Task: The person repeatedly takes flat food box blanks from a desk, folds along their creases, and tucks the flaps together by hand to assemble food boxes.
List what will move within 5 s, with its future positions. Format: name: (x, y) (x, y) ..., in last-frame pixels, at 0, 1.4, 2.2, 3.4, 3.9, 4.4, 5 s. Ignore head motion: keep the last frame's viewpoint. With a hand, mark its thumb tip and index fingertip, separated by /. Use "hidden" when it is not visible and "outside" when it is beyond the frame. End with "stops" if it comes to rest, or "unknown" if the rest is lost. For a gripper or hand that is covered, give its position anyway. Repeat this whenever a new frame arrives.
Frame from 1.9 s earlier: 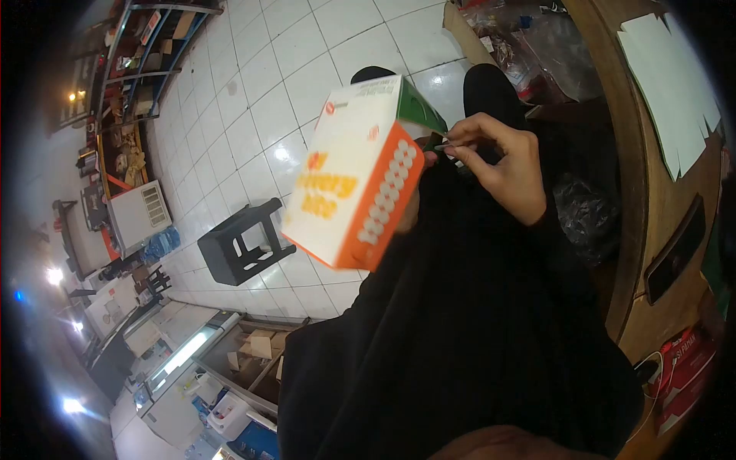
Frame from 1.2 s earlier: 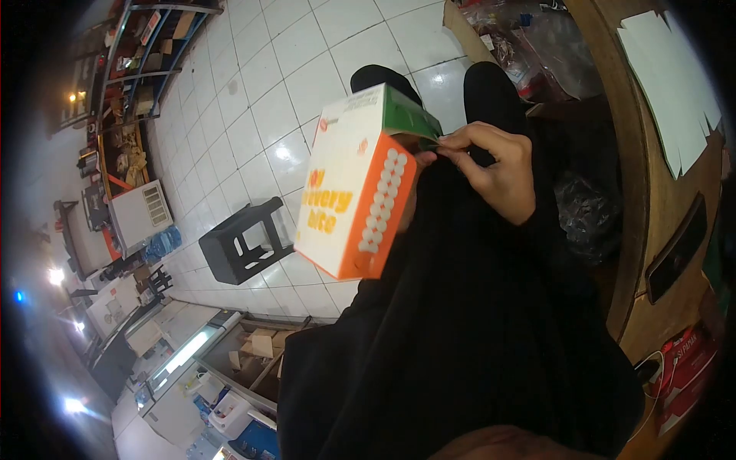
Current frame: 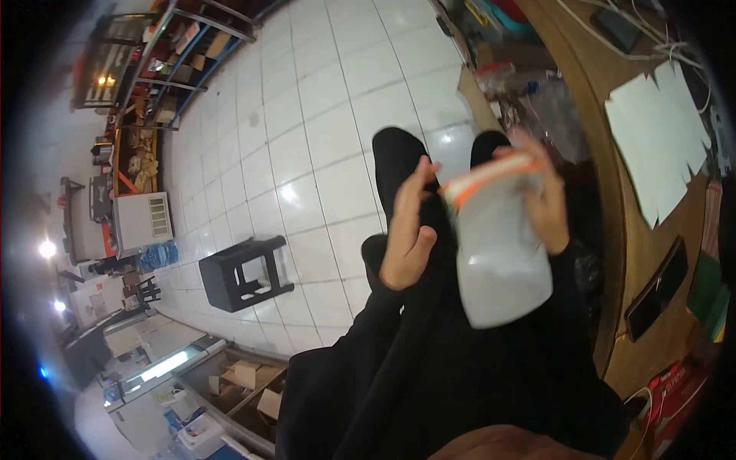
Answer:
printed paper food box: (500, 236) (503, 199) hidden (706, 292) stops
printed paper food box: (658, 140) (658, 140) (658, 140) (656, 135) hidden (474, 177) (489, 192)
left hand: (438, 230)/(428, 167) (437, 203)/(420, 178) unknown
right hand: (529, 192)/(515, 134) (541, 234)/(515, 193) unknown

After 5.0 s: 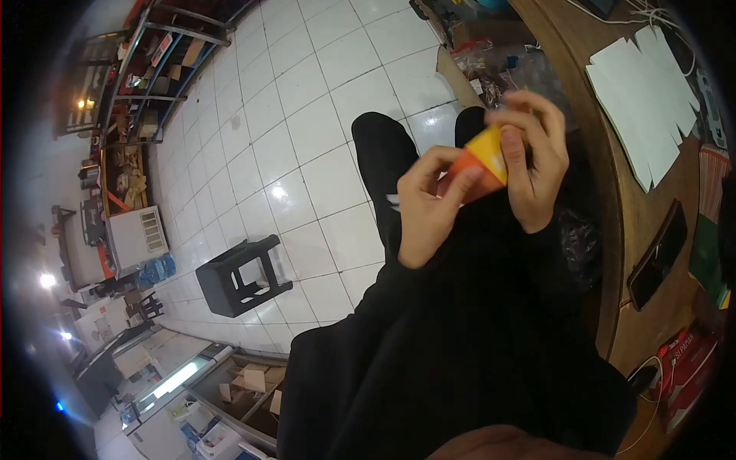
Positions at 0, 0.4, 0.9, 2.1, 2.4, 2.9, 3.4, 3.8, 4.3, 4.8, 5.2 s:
printed paper food box: (474, 167) (428, 134) (454, 131) (432, 143) (429, 144) (443, 133) (440, 118) (416, 133) (410, 145) (410, 117) (381, 104)
left hand: (478, 171)/(471, 161) (429, 159)/(430, 157) (448, 163)/(442, 153) (464, 181)/(453, 154) (461, 175)/(445, 147) (497, 183)/(492, 130) (461, 163)/(458, 156) (467, 163)/(463, 153) (453, 165)/(436, 141) (480, 228)/(469, 185) (447, 171)/(442, 167)
right hand: (506, 127)/(503, 117) (478, 172)/(470, 141) (507, 165)/(508, 143) (490, 173)/(495, 165) (477, 180)/(475, 166) (517, 137)/(516, 97) (525, 134)/(520, 121) (500, 153)/(500, 140) (460, 197)/(456, 164) (489, 157)/(483, 143) (495, 147)/(493, 137)

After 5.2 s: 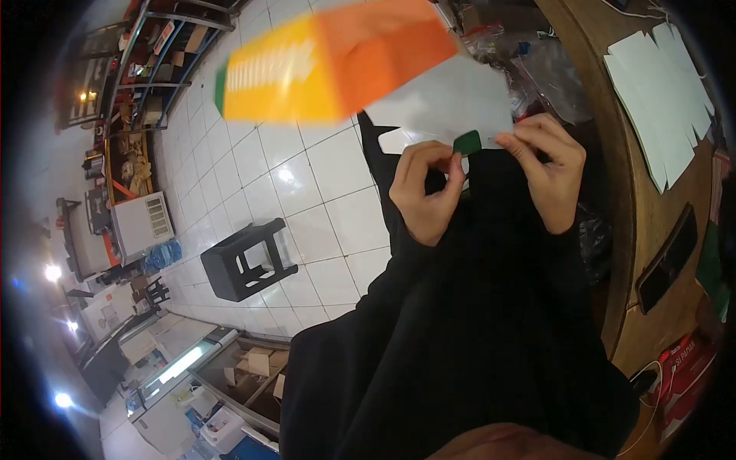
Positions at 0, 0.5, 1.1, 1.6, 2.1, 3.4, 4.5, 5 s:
printed paper food box: (385, 86) (345, 178) (343, 192) (414, 107) (454, 116) (454, 135) (439, 139) (433, 131)
left hand: (455, 158)/(450, 154) (477, 163)/(471, 151) (467, 157)/(463, 145) (410, 148)/(412, 121) (453, 165)/(436, 125) (444, 151)/(444, 146) (461, 166)/(450, 163) (445, 158)/(446, 156)
right hand: (508, 134)/(505, 124) (506, 154)/(501, 134) (499, 160)/(499, 148) (456, 180)/(441, 153) (498, 165)/(496, 142) (499, 158)/(501, 155) (479, 168)/(481, 153) (472, 162)/(481, 152)

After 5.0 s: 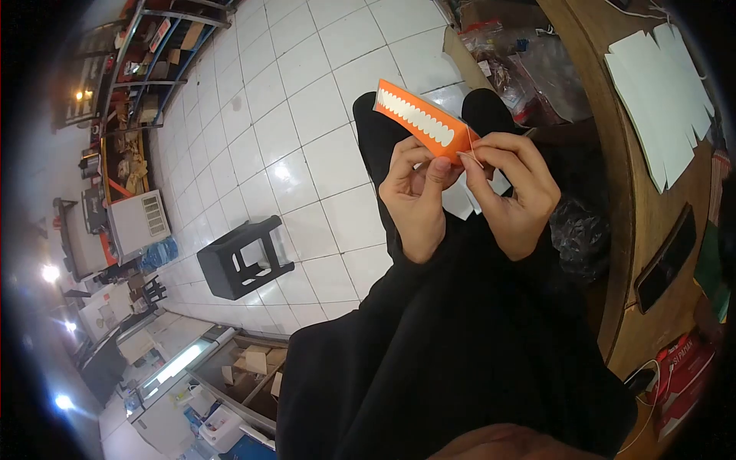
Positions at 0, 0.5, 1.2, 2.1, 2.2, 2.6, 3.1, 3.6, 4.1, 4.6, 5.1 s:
printed paper food box: (431, 129) (430, 134) (444, 129) (458, 139) (440, 116) (394, 142) (427, 160) (407, 155) (404, 158) (404, 138) (395, 156)
left hand: (444, 156)/(444, 154) (459, 166)/(452, 164) (463, 154)/(473, 140) (425, 156)/(421, 146) (399, 144)/(409, 135) (413, 145)/(398, 130) (470, 154)/(451, 142) (450, 153)/(440, 136) (454, 150)/(445, 131) (447, 140)/(439, 125) (456, 145)/(448, 133)
right hand: (471, 161)/(480, 150) (471, 161)/(477, 150) (481, 162)/(490, 154) (446, 177)/(436, 148) (452, 179)/(439, 144) (483, 155)/(473, 126) (506, 140)/(508, 120) (491, 156)/(491, 145) (491, 149)/(496, 137) (485, 149)/(489, 137) (492, 143)/(494, 133)

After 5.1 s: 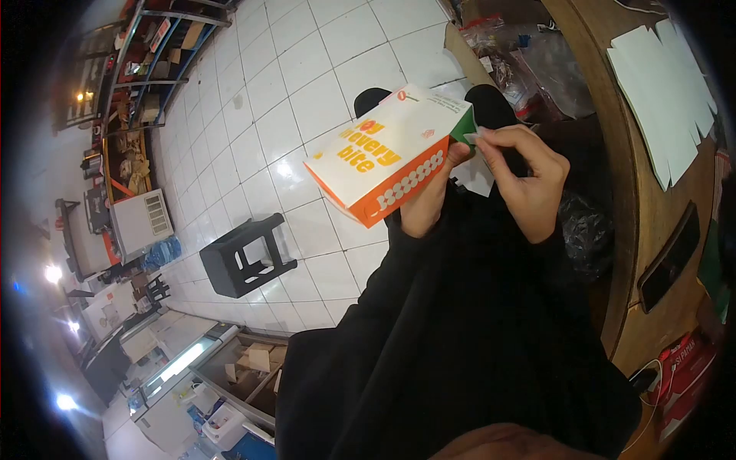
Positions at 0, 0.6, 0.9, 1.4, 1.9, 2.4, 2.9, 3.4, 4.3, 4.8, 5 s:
printed paper food box: (393, 153) (385, 127) (415, 118) (394, 201) (384, 202) (367, 125) (507, 152) (490, 217) (466, 137) (676, 211) hidden
left hand: (456, 141)/(448, 129) (448, 144)/(435, 115) (465, 182)/(471, 156) (453, 216)/(449, 186) (441, 184)/(423, 151) (421, 153)/(408, 137) (467, 214)/(459, 160) (421, 222)/(442, 134) (404, 163)/(404, 152) (586, 266)/(596, 137) (554, 194)/(562, 136)
right hand: (492, 139)/(495, 129) (458, 155)/(445, 109) (482, 139)/(474, 112) (467, 148)/(465, 133) (462, 154)/(461, 143) (434, 175)/(420, 149) (551, 136)/(563, 71) (504, 162)/(526, 146) (498, 150)/(485, 164) (705, 273)/(704, 210) unknown

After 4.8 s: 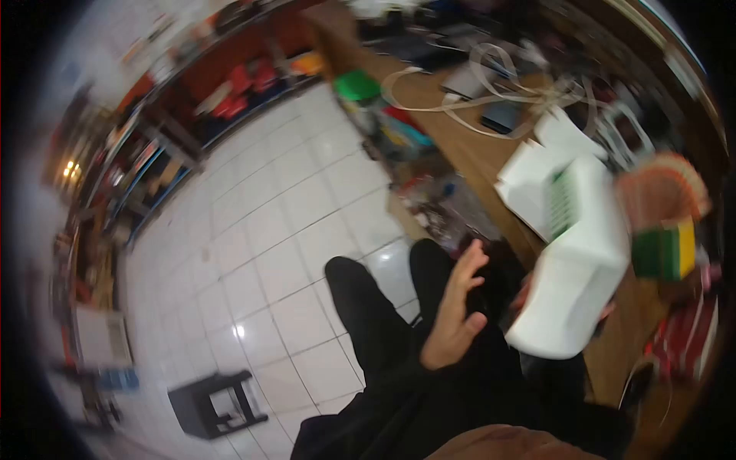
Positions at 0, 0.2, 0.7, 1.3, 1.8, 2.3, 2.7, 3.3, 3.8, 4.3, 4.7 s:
printed paper food box: (575, 259) (704, 300) (665, 247) stops
printed paper food box: (538, 167) (538, 167) (538, 167) (551, 176) (549, 180) (509, 257) (416, 284) (423, 259) (390, 276) (380, 290) (398, 260)
left hand: (490, 316)/(480, 255) (465, 293)/(466, 263) (455, 277)/(465, 267) (427, 287)/(437, 278) (419, 285)/(428, 278) (498, 333)/(493, 312) (395, 292)/(392, 289) (416, 283)/(412, 282) (414, 293)/(399, 282) (422, 302)/(407, 281) (408, 300)/(392, 285)
right hand: (603, 274)/(589, 242) (708, 308)/(709, 294) (666, 241)/(684, 203) (540, 235)/(548, 189) (557, 211)/(553, 194) (560, 335)/(553, 327) (443, 279)/(454, 269) (437, 274)/(450, 247) (435, 287)/(430, 272) (434, 295)/(432, 287) (414, 297)/(409, 286)

